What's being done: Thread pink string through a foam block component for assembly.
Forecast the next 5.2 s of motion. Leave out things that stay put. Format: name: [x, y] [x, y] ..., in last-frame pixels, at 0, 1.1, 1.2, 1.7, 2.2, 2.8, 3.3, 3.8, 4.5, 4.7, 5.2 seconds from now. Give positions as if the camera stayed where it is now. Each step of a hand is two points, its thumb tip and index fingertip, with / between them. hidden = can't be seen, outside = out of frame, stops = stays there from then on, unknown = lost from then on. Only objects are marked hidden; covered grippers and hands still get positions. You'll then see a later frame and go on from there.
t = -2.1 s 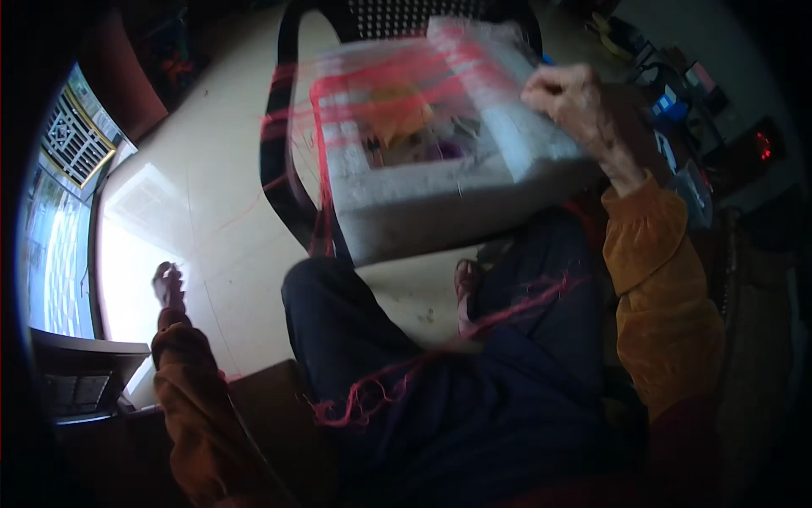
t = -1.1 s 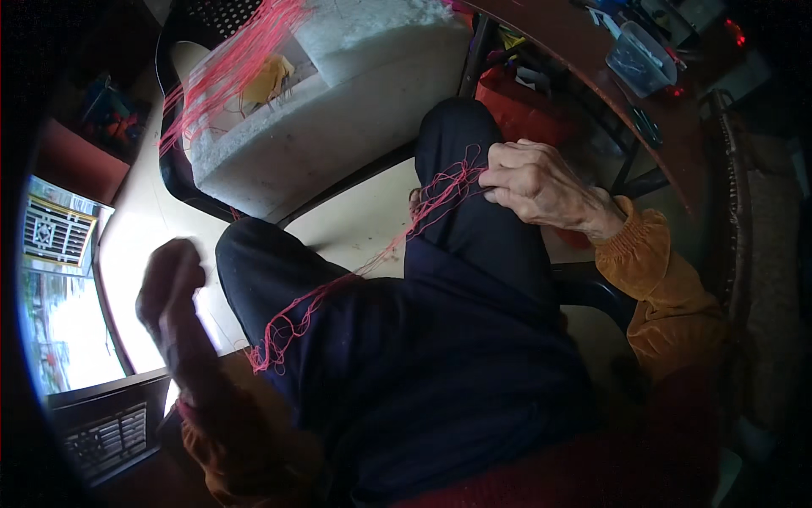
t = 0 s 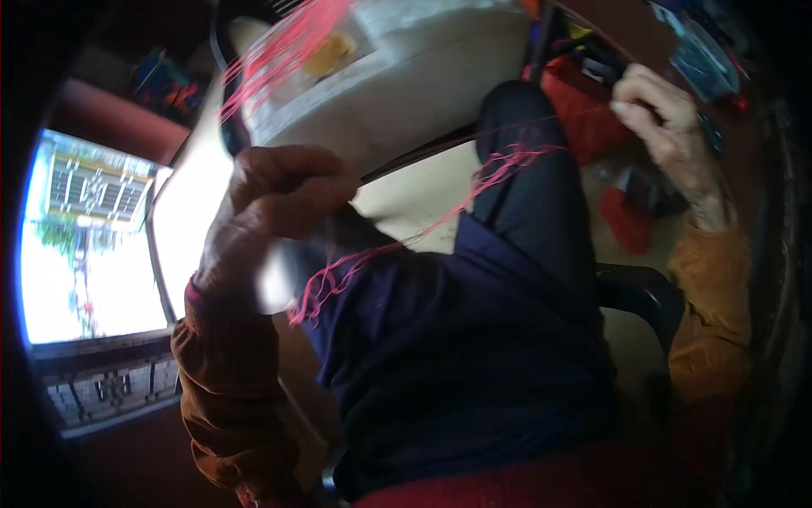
single thin pink string: [488, 132] [397, 101] [395, 101] [387, 156] [303, 198] [333, 194] [391, 162] [401, 162] [368, 206] [389, 208] [356, 175]
tangled bundle of pink string: [412, 239] [412, 239] [405, 243] [419, 221] [413, 229] stops
left hand: [330, 183]/[343, 179] [242, 193]/[255, 193] [226, 195]/[239, 196] [218, 249]/[231, 248] [273, 205]/[299, 199] [251, 270]/[254, 262] [369, 198]/[374, 205] [385, 210]/[382, 205] [374, 223]/[376, 217] [376, 225]/[376, 214] [315, 187]/[328, 182]
right hand: [625, 104]/[634, 110] [646, 54]/[625, 53] [672, 61]/[654, 55] [681, 90]/[672, 85] [337, 197]/[312, 182] [469, 127]/[470, 142] [419, 153]/[426, 162] [467, 126]/[445, 120] [396, 192]/[365, 174] [388, 224]/[371, 216] [408, 165]/[402, 176]

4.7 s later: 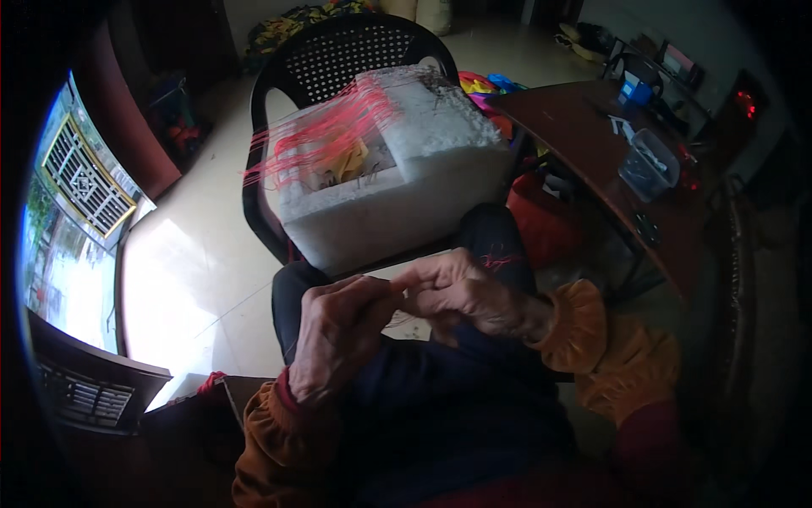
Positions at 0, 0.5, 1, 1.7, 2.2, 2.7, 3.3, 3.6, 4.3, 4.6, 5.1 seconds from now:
single thin pink string: [402, 291] [382, 263] [410, 289] [385, 271] [393, 275] [387, 256] [376, 234] [377, 245] [372, 237] [373, 239] [376, 249]
left hand: [391, 303]/[390, 295] [349, 266]/[356, 265] [403, 289]/[404, 280] [374, 271]/[384, 272] [380, 275]/[385, 269] [371, 256]/[375, 262] [365, 238]/[369, 238] [371, 245]/[372, 249] [355, 239]/[366, 238] [358, 243]/[372, 245] [373, 247]/[377, 253]
right hand: [404, 301]/[386, 296] [423, 262]/[416, 269] [410, 290]/[408, 295] [413, 285]/[401, 269] [409, 303]/[383, 261] [405, 257]/[404, 262] [385, 238]/[388, 241] [383, 252]/[384, 249] [383, 243]/[383, 239] [384, 250]/[379, 231] [383, 259]/[379, 242]

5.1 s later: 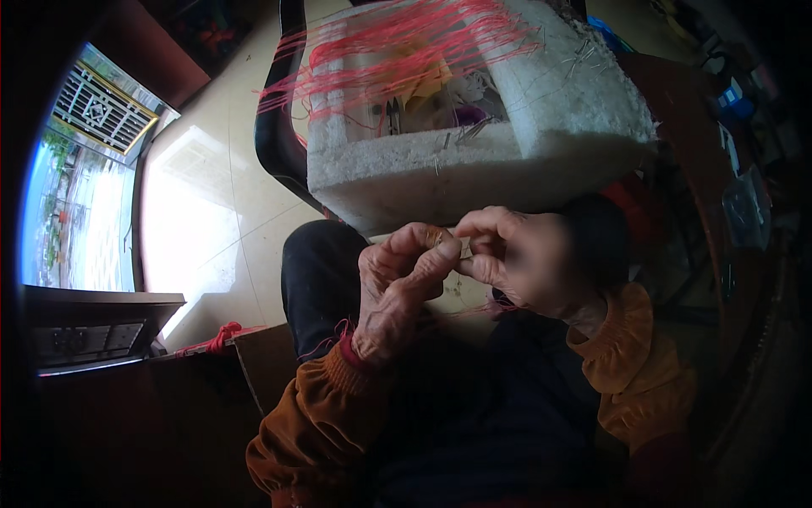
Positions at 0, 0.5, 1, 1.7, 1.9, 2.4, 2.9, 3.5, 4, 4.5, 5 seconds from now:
single thin pink string: [457, 248] [461, 200] [441, 178] [433, 177] [434, 182] [432, 201] [413, 204] [418, 141] [442, 129] stops
left hand: [454, 246]/[456, 252] [428, 232]/[433, 243] [418, 227]/[425, 235] [415, 183]/[434, 175] [416, 180]/[436, 183] [406, 197]/[422, 208] [365, 209]/[380, 207] [361, 132]/[367, 133] [427, 143]/[425, 133] [419, 157]/[419, 144] [424, 142]/[423, 140]
right hand: [463, 263]/[463, 238] [486, 206]/[493, 204] [461, 185]/[469, 180] [451, 184]/[458, 180] [448, 189]/[455, 185] [449, 206]/[455, 202] [447, 217]/[447, 211] [478, 197]/[470, 182] [475, 134]/[458, 118] [475, 134]/[464, 122] [467, 133]/[456, 126]

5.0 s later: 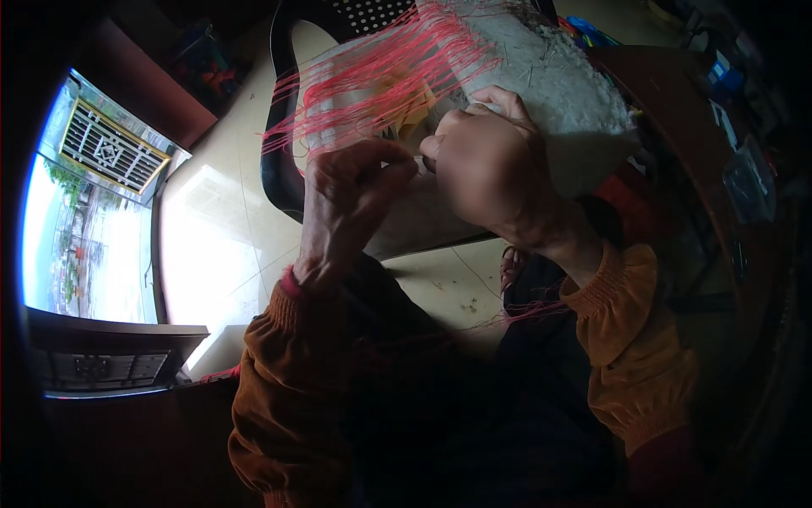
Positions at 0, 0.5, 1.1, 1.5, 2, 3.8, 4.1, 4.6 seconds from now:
single thin pink string: [420, 157] [424, 161] [407, 214] [418, 242] [408, 291] [432, 324] [438, 315] [420, 265]
left hand: [409, 168]/[409, 167] [406, 165]/[406, 164] [406, 244]/[410, 242] [420, 307]/[423, 303] [444, 398]/[444, 389] [426, 334]/[436, 314] [438, 332]/[451, 318] [371, 314]/[386, 335]
right hand: [446, 155]/[434, 150] [445, 154]/[438, 152] [447, 157]/[444, 153] [450, 158]/[448, 154] [457, 152]/[452, 146] [472, 352]/[450, 326] [475, 329]/[442, 305] [534, 211]/[504, 184]

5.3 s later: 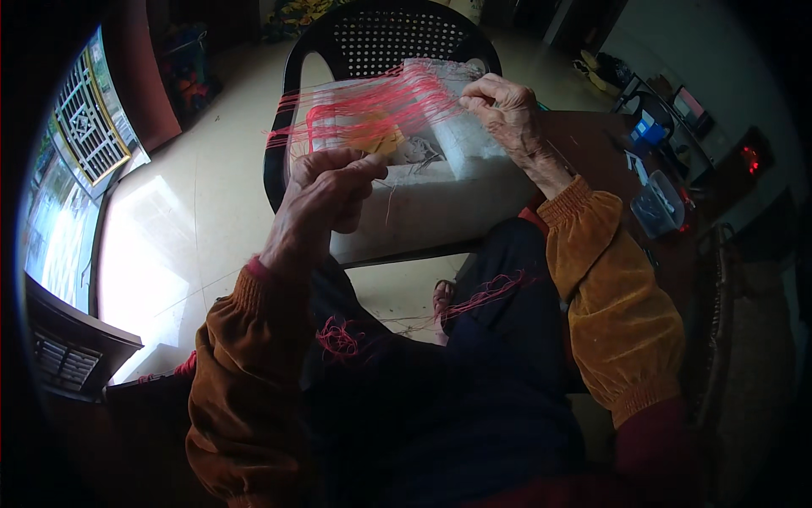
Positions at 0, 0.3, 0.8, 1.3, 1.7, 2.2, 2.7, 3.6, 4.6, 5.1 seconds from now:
single thin pink string: [421, 130] [423, 128] [422, 136] [393, 188] [386, 208] [412, 130] [440, 151] [424, 88] [324, 103] [379, 76]
left hand: [377, 157]/[379, 179] [380, 145]/[382, 167] [380, 150]/[384, 169] [366, 148]/[374, 161] [351, 201]/[353, 217] [453, 154]/[462, 166] [362, 148]/[362, 169] [258, 123]/[287, 111] [251, 151]/[279, 115] [229, 116]/[247, 115]
right hand: [464, 96]/[462, 95] [463, 106]/[457, 101] [459, 111]/[459, 108] [417, 193]/[413, 200] [432, 129]/[427, 143] [424, 64]/[410, 77] [513, 77]/[498, 84] [545, 116]/[528, 103] [335, 106]/[325, 114] [499, 68]/[482, 76]

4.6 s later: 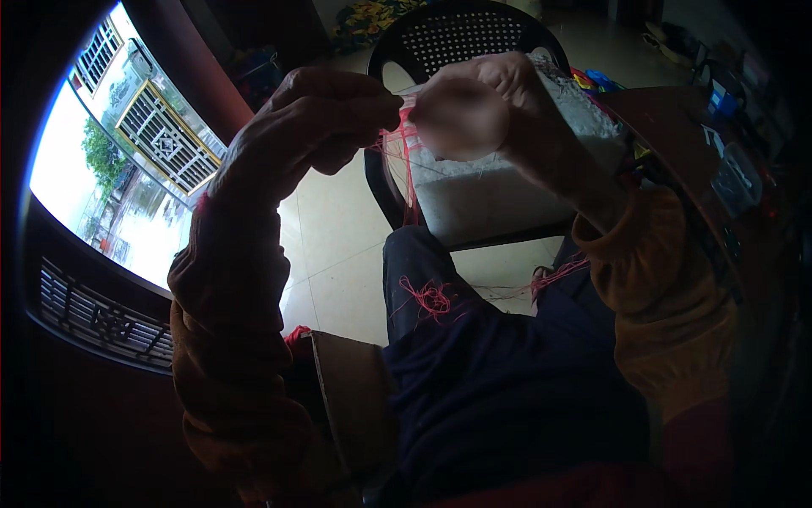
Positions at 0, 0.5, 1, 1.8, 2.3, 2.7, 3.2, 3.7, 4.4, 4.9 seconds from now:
single thin pink string: [405, 107] [443, 81] [445, 90] [446, 105] [407, 139] [415, 132] [446, 167] [470, 179] [474, 207] [468, 208]
left hand: [352, 147]/[371, 119] [332, 122]/[345, 121] [291, 151]/[323, 117] [307, 159]/[326, 131] [371, 153]/[397, 142] [345, 154]/[363, 165] [428, 151]/[440, 165] [453, 194]/[454, 217] [411, 193]/[423, 211] [445, 210]/[455, 217]
right hand: [413, 108]/[407, 115] [540, 57]/[530, 67] [594, 67]/[584, 68] [625, 96]/[616, 92] [411, 138]/[402, 143] [471, 118]/[467, 129] [460, 145]/[441, 153] [490, 160]/[485, 171] [474, 115]/[468, 118] [479, 201]/[468, 208]

